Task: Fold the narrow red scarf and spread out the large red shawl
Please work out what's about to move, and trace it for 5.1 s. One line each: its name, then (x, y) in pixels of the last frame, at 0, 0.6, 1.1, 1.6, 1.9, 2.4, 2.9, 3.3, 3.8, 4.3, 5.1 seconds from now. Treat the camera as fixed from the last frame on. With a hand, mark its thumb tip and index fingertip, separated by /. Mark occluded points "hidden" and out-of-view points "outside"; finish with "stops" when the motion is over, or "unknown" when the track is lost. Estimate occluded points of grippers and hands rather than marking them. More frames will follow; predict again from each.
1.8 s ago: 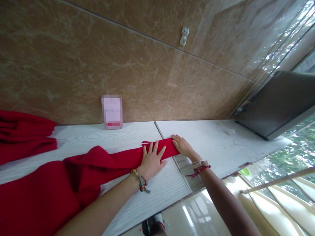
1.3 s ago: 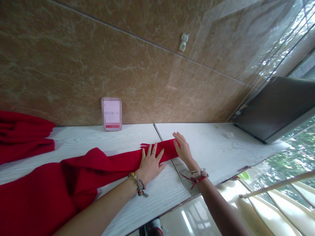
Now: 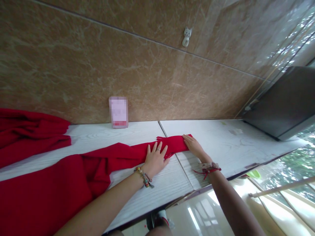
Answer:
narrow red fringed scarf: (112, 161) (102, 166) (103, 169) (101, 165) (105, 165) (103, 167) (103, 168) (103, 169) (103, 170) (108, 168) (106, 168)
left hand: (169, 158)/(167, 146) (142, 169)/(142, 152) (67, 178)/(69, 160) (74, 166)/(79, 149) (87, 154)/(99, 152) (69, 159)/(83, 154) (69, 176)/(86, 168) (69, 189)/(93, 176) (70, 184)/(86, 183) (98, 177)/(107, 169) (128, 169)/(132, 164)
right hand: (183, 140)/(179, 137) (161, 143)/(156, 138) (146, 157)/(141, 145) (148, 157)/(141, 146) (143, 157)/(135, 150) (146, 148)/(135, 148) (147, 155)/(134, 157) (146, 159)/(137, 163) (145, 156)/(137, 159) (145, 162)/(139, 163) (146, 160)/(139, 146)

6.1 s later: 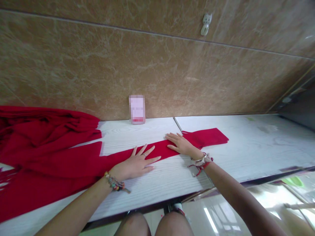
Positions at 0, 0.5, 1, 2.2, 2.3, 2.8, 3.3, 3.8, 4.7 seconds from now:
left hand: (154, 168)/(160, 159) (153, 161)/(157, 151) (153, 158)/(158, 150) (154, 158)/(157, 147) (154, 159)/(156, 148) (152, 157)/(150, 145) (150, 161)/(147, 145) (148, 167)/(145, 146) (123, 172)/(122, 155)
right hand: (167, 146)/(164, 137) (167, 149)/(164, 138) (173, 142)/(172, 133) (176, 143)/(174, 134) (175, 145)/(172, 137) (161, 156)/(156, 145) (163, 156)/(157, 145) (162, 165)/(153, 159) (135, 168)/(130, 154)

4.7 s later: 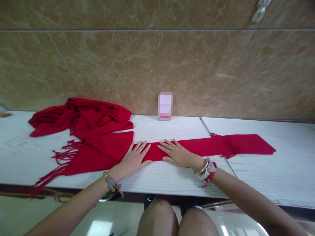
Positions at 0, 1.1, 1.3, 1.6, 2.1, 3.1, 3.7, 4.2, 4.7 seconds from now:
narrow red fringed scarf: (155, 151) (156, 150) (157, 151) (158, 150) (158, 150) (159, 150) (161, 149) (156, 151) (154, 152)
right hand: (162, 159)/(157, 146) (145, 157)/(138, 154) (144, 156)/(138, 155) (144, 161)/(137, 161) (148, 160)/(137, 160) (147, 160)/(136, 161) (144, 171)/(136, 161) (146, 159)/(144, 146) (167, 154)/(164, 142)

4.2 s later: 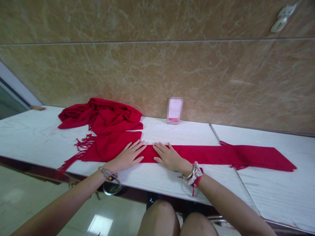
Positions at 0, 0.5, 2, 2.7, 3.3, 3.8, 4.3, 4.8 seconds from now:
left hand: (143, 157)/(147, 146) (142, 156)/(147, 146) (183, 156)/(182, 146) (208, 159)/(206, 149) (185, 157)/(185, 146) (172, 161)/(175, 155) (164, 155)/(166, 157) (163, 158)/(166, 162)
right hand: (154, 159)/(152, 147) (174, 157)/(172, 145) (242, 155)/(235, 150) (275, 157)/(266, 149) (208, 158)/(203, 147) (191, 162)/(187, 157) (192, 161)/(186, 157) (192, 162)/(187, 160)

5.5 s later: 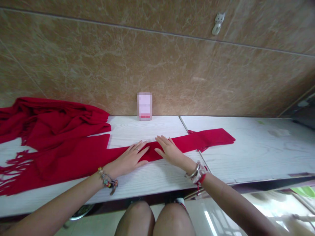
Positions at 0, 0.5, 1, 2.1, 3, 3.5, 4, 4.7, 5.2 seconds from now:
narrow red fringed scarf: (137, 153) (136, 153) (142, 155) (144, 149) (168, 138) (184, 151) (163, 141) (140, 139) (140, 138)
left hand: (147, 160)/(149, 148) (147, 162)/(149, 150) (152, 145)/(155, 142) (165, 135)/(163, 133) (199, 113)/(195, 111) (230, 131)/(222, 120) (175, 148)/(181, 137) (150, 140)/(164, 132) (152, 136)/(168, 132)
right hand: (156, 151)/(154, 141) (182, 149)/(178, 143) (169, 155)/(165, 149) (167, 149)/(164, 146) (201, 126)/(194, 125) (241, 130)/(229, 126) (217, 143)/(207, 136) (201, 127)/(190, 121) (205, 138)/(197, 132)

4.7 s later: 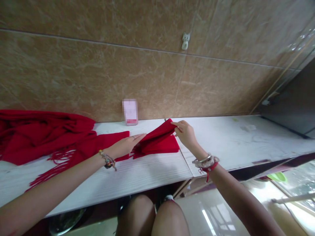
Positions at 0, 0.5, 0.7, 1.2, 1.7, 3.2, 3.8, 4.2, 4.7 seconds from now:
left hand: (134, 143)/(147, 135) (136, 140)/(150, 135) (130, 142)/(144, 138) (132, 147)/(144, 146) (132, 151)/(145, 151) (165, 152)/(168, 141) (166, 154)/(168, 143) (161, 149)/(165, 140) (158, 153)/(161, 140)
right hand: (177, 128)/(168, 124) (182, 137)/(177, 133) (175, 142)/(172, 133) (181, 144)/(172, 138) (182, 143)/(173, 137) (185, 147)/(175, 141) (179, 138)/(176, 133) (181, 141)/(179, 135) (176, 137)/(172, 133)

